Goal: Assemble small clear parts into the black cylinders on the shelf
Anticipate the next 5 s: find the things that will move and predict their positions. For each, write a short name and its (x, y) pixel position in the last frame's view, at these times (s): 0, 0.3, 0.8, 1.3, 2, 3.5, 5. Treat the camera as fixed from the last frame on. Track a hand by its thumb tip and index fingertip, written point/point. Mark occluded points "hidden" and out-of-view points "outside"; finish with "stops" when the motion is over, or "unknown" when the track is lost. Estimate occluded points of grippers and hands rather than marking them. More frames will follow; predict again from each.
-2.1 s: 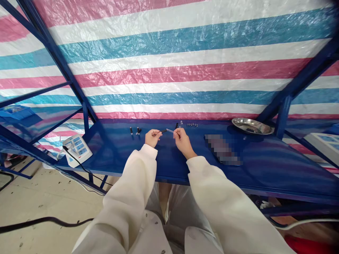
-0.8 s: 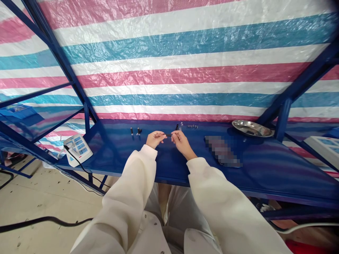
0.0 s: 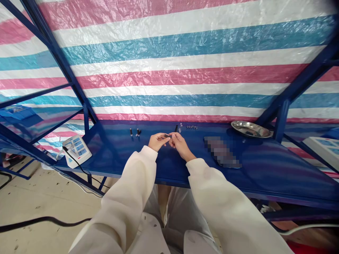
small black cylinder: (167, 135) (162, 135) (143, 131) stops
small black cylinder: (176, 130) (176, 130) (176, 130) (176, 130) hidden (162, 133) (166, 137)
small clear part: (180, 130) (180, 130) (180, 130) (180, 130) (180, 130) (169, 134) (169, 137)
left hand: (171, 139)/(169, 137) (166, 136)/(165, 136) (145, 135)/(144, 136) (144, 135)/(144, 136) (172, 137)/(177, 126) (162, 134)/(161, 133) (166, 139)/(166, 138)
right hand: (172, 133)/(170, 135) (171, 134)/(170, 137) (168, 137)/(169, 138) (182, 136)/(183, 137) (179, 133)/(181, 133) (170, 139)/(170, 140) (171, 139)/(170, 140)

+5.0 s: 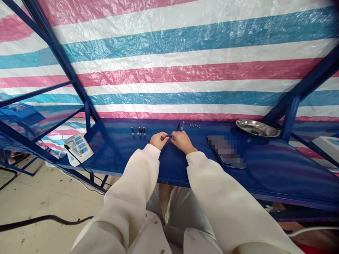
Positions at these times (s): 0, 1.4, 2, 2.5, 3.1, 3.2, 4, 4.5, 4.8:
small black cylinder: (168, 136) (149, 130) stops
small black cylinder: (179, 126) (179, 126) (179, 126) (179, 126) (171, 133) (170, 135) (167, 132) stops
small clear part: (183, 125) (183, 125) (183, 125) (183, 125) (178, 128) (177, 129) (171, 132) hidden hidden
left hand: (168, 138)/(168, 137) (139, 125)/(144, 130) (150, 125)/(153, 131) (163, 131)/(163, 138) (166, 136)/(168, 129) (167, 137)/(169, 131) (165, 131)/(164, 131) stops
right hand: (173, 138)/(172, 139) (150, 135)/(150, 135) (167, 133)/(168, 136) (179, 131)/(182, 130) (171, 136)/(172, 136) (170, 139)/(171, 139) (171, 135)/(170, 132) stops

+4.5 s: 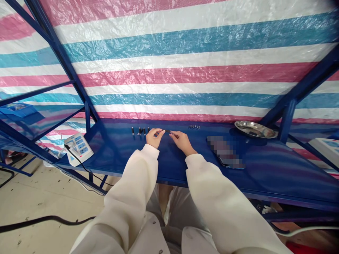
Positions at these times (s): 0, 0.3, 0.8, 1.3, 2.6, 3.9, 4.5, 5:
small black cylinder: (167, 131) (168, 132) (169, 134) (169, 134) (153, 131) stops
left hand: (165, 131)/(163, 131) (167, 132)/(165, 132) (168, 135)/(166, 134) (167, 136)/(167, 135) (142, 126)/(147, 129) (165, 143)/(168, 139) stops
right hand: (171, 135)/(169, 133) (173, 134)/(170, 132) (171, 137)/(168, 131) (170, 137)/(168, 132) (153, 135)/(154, 135) (171, 143)/(171, 137) stops

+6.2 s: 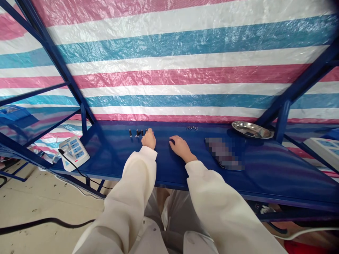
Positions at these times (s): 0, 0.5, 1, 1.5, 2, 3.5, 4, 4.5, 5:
small black cylinder: (150, 131) (167, 138) (169, 137) (169, 138) (168, 138) (161, 138) (165, 139) (172, 131) (174, 128)
left hand: (152, 133)/(153, 130) (167, 135)/(165, 135) (169, 137)/(166, 136) (167, 136)/(165, 138) (164, 134)/(163, 141) (159, 130)/(158, 136) (167, 135)/(164, 138) (161, 136)/(162, 139) (165, 139)/(166, 144)
right hand: (171, 142)/(168, 139) (175, 132)/(172, 133) (173, 133)/(172, 133) (173, 133)/(173, 133) (172, 133)/(172, 133) (167, 141)/(166, 141) (166, 140)/(165, 140) (172, 133)/(173, 135) (174, 130)/(175, 131)

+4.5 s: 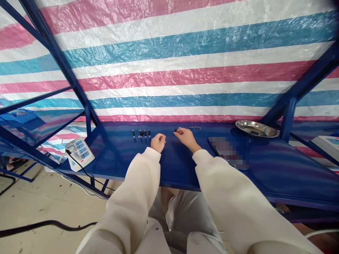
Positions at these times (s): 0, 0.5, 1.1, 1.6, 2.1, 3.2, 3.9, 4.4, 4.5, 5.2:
small black cylinder: (149, 133) (149, 133) (149, 133) (149, 133) (149, 133) (170, 136) (170, 137) (168, 138) (168, 138) (166, 136)
left hand: (164, 137)/(165, 139) (169, 139)/(169, 144) (168, 139)/(169, 144) (158, 136)/(149, 126) (157, 137)/(148, 127) (171, 135)/(167, 135) (169, 135)/(168, 138) (166, 132)/(165, 143) (165, 132)/(165, 143) (163, 130)/(163, 139)
right hand: (175, 133)/(177, 135) (177, 130)/(178, 131) (181, 133)/(179, 132) (178, 133)/(176, 135) (171, 140)/(168, 142) (175, 134)/(175, 141) (175, 134)/(175, 141) (173, 135)/(174, 142) (173, 135)/(174, 142) (172, 138)/(170, 137)

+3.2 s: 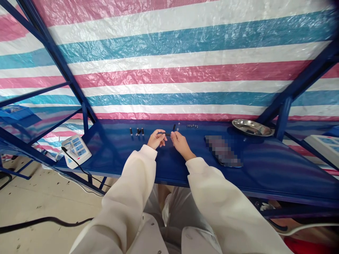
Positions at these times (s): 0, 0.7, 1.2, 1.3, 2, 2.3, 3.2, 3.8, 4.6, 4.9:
small black cylinder: (166, 134) (167, 135) (165, 136) (165, 136) (163, 134) (161, 132) (165, 136) (175, 130) stops
small clear part: hidden hidden hidden hidden (166, 134) (167, 135) (167, 135) hidden hidden (178, 129)
left hand: (167, 133)/(164, 133) (166, 133)/(164, 136) (163, 130)/(162, 141) (162, 130)/(162, 141) (160, 128)/(160, 136) (165, 132)/(163, 133) (165, 134)/(163, 136) (162, 135)/(162, 136) stops
right hand: (172, 132)/(172, 139) (172, 132)/(172, 139) (170, 133)/(171, 140) (170, 133)/(171, 140) (169, 136)/(167, 135) (169, 137)/(166, 136) (165, 138)/(165, 140) (176, 132)/(177, 134) (175, 132)/(176, 133) (178, 133)/(178, 134)

